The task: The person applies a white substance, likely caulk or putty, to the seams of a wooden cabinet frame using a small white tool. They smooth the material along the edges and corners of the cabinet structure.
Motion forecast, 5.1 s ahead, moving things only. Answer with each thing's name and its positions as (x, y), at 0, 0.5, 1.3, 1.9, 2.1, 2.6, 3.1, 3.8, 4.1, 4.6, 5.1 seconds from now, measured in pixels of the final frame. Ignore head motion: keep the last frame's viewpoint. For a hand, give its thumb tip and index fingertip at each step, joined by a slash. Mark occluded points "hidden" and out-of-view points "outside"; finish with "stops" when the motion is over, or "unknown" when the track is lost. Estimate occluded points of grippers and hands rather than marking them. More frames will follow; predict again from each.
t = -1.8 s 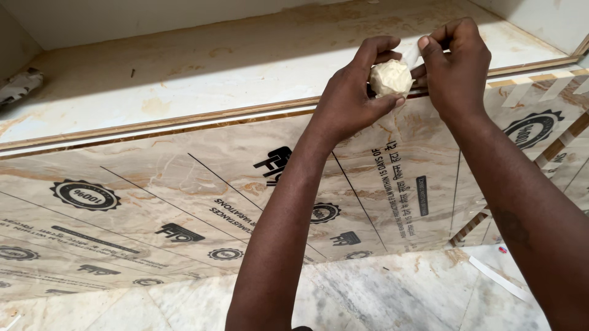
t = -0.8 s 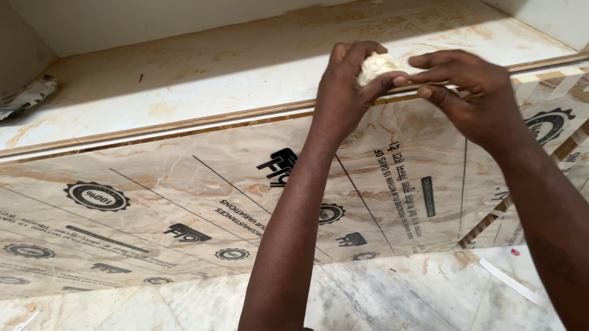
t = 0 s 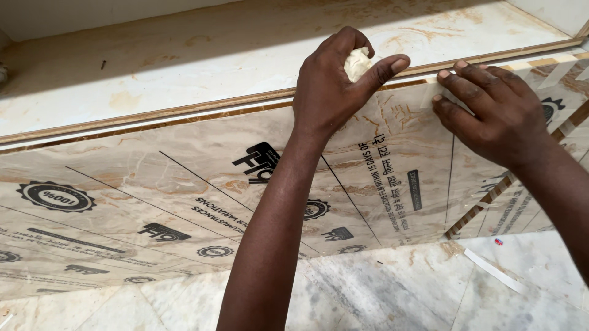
crumpled masking tape ball: (358, 65) (358, 73) (355, 74) (354, 74) (352, 74) (351, 75) (354, 75) (356, 74) (361, 72) (409, 68) (419, 63)
masking tape strip: (430, 94) (430, 94) (430, 94) (430, 94) (430, 94) (430, 94) (419, 94) (433, 65) (427, 66) (447, 29) (461, 16)
left hand: (404, 66)/(365, 59) (404, 80)/(365, 64) (400, 82)/(362, 68) (399, 84)/(361, 69) (397, 84)/(362, 68) (395, 84)/(362, 68) (398, 85)/(364, 65) (398, 76)/(366, 71) (387, 74)/(372, 58) (412, 91)/(409, 19) (422, 88)/outside
right hand: (440, 105)/(443, 100) (438, 100)/(435, 97) (438, 102)/(432, 96) (438, 104)/(439, 99) (437, 102)/(430, 94) (431, 112)/(424, 105) (432, 118)/(443, 87) (440, 45)/(453, 44) (424, 44)/(433, 48) (466, 5)/(480, 3) (477, 6)/outside

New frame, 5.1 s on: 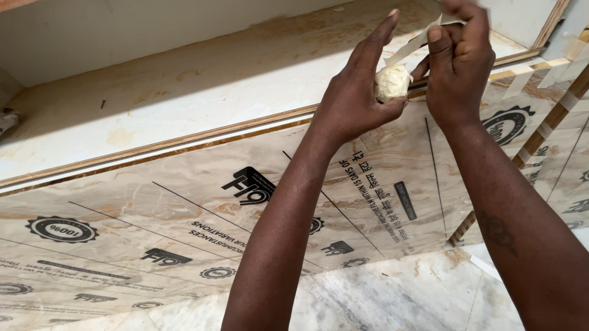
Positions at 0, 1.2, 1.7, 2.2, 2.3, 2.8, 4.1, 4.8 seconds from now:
crumpled masking tape ball: (392, 83) (377, 64) (369, 59) (343, 68) (333, 67) (333, 73) (410, 88) (417, 79)
left hand: (399, 105)/(390, 15) (378, 46)/(390, 42) (389, 50)/(378, 47) (358, 78)/(349, 48) (350, 78)/(337, 40) (348, 66)/(337, 54) (448, 82)/(395, 70) (456, 73)/(405, 59)
right hand: (436, 31)/(444, 18) (423, 63)/(429, 61) (443, 97)/(450, 81) (413, 109)/(421, 78) (404, 109)/(416, 78) (408, 107)/(418, 82) (438, 124)/(453, 112) (429, 112)/(454, 94)

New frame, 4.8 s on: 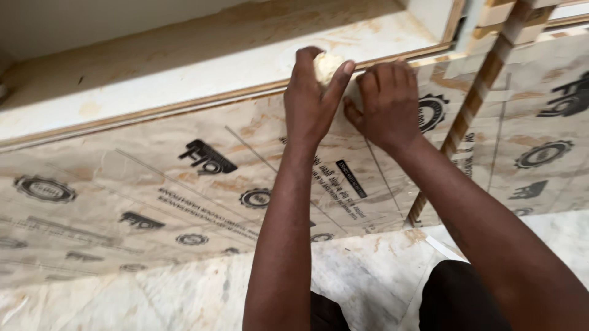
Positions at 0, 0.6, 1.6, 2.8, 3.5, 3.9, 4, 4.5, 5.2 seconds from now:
crumpled masking tape ball: (328, 68) (332, 76) (341, 78) (343, 77) (344, 79) (344, 85) (343, 85) (336, 78) (335, 80)
masking tape strip: (352, 89) hidden hidden hidden hidden (350, 56) (341, 60) hidden hidden
left hand: (353, 64)/(321, 52) (355, 72)/(323, 58) (362, 80)/(328, 61) (365, 79)/(334, 61) (365, 75)/(336, 61) (373, 93)/(328, 46) (374, 96)/(323, 36) (364, 86)/(328, 61) (359, 75)/(331, 66)
right hand: (351, 99)/(365, 82) (353, 92)/(363, 80) (352, 101)/(362, 87) (356, 99)/(369, 93) (366, 67)/(366, 49) (355, 42)/(366, 33) (350, 54)/(360, 44) (392, 62)/(394, 53) (402, 100)/(402, 97)

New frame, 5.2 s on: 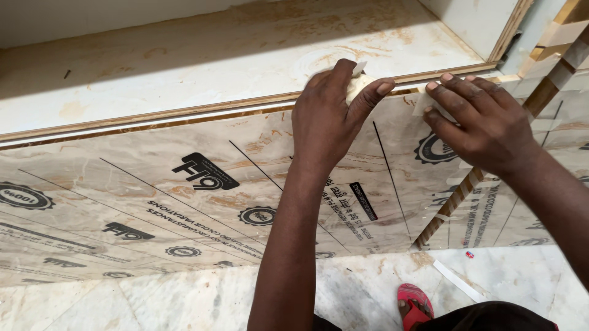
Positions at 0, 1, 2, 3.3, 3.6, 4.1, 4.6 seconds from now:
crumpled masking tape ball: (361, 89) (342, 88) (356, 85) (359, 89) (355, 84) (375, 89) (382, 87)
masking tape strip: (422, 100) (422, 100) (422, 100) (429, 70) (429, 72) (420, 54) (393, 73)
left hand: (391, 87)/(356, 72) (364, 78)/(333, 77) (385, 80)/(353, 75) (388, 84)/(359, 77) (383, 79)/(363, 69) (392, 105)/(378, 56) (406, 106)/(373, 31)
right hand: (432, 114)/(432, 111) (419, 99)/(437, 98) (431, 109)/(432, 105) (428, 51)/(439, 48) (428, 51)/(438, 48) (430, 26)/(443, 22) (386, 64)/(399, 49)

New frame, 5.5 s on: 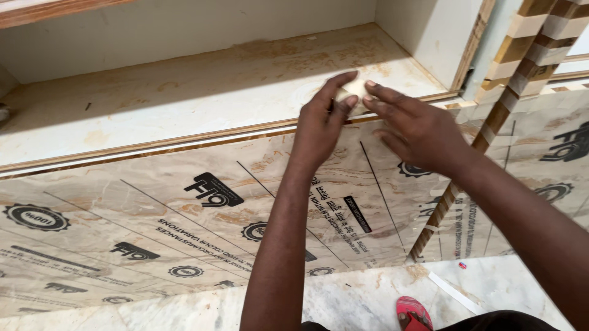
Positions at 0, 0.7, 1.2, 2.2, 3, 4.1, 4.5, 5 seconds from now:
crumpled masking tape ball: (352, 94) (338, 100) (379, 79) (380, 77) (370, 74) (374, 84) (372, 86) (370, 79)
masking tape strip: hidden hidden (438, 115) (438, 115) (434, 113) (403, 56) (374, 73) (388, 87)
left hand: (355, 99)/(352, 73) (349, 112)/(334, 80) (386, 91)/(366, 59) (386, 91)/(380, 54) (377, 86)/(363, 51) (387, 97)/(366, 53) (390, 94)/(367, 42) (384, 98)/(367, 53)
right hand: (374, 136)/(366, 103) (425, 135)/(430, 107) (427, 127)/(436, 106) (432, 124)/(438, 129) (436, 119)/(447, 119) (412, 37)/(418, 36) (382, 68)/(384, 64) (400, 88)/(380, 77)

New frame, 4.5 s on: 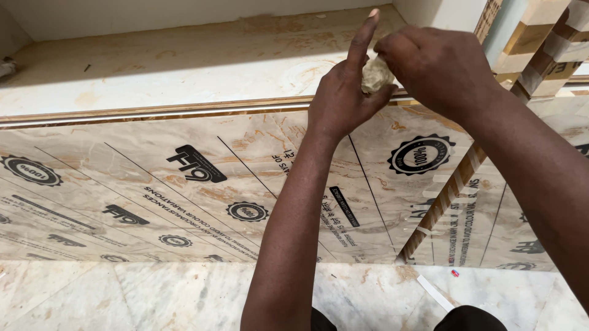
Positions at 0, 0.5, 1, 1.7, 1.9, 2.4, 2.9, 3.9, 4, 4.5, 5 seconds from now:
crumpled masking tape ball: (375, 75) (373, 66) (365, 66) (367, 74) stops
masking tape strip: (375, 59) (391, 78) hidden hidden hidden hidden hidden hidden hidden hidden hidden
left hand: (396, 87)/(374, 22) (389, 90)/(374, 36) (387, 65)/(369, 45) (389, 68)/(369, 59) (390, 68)/(371, 59) (388, 69)/(370, 60) stops
right hand: (387, 54)/(390, 50) (407, 80)/(384, 65) (487, 110)/(492, 105) (455, 106)/(463, 104) (461, 106)/(464, 105) (449, 113)/(462, 113) (468, 104)/(472, 107) (464, 114)/(471, 113) (456, 119)/(468, 111) (451, 117)/(465, 104) (463, 102)/(470, 100)

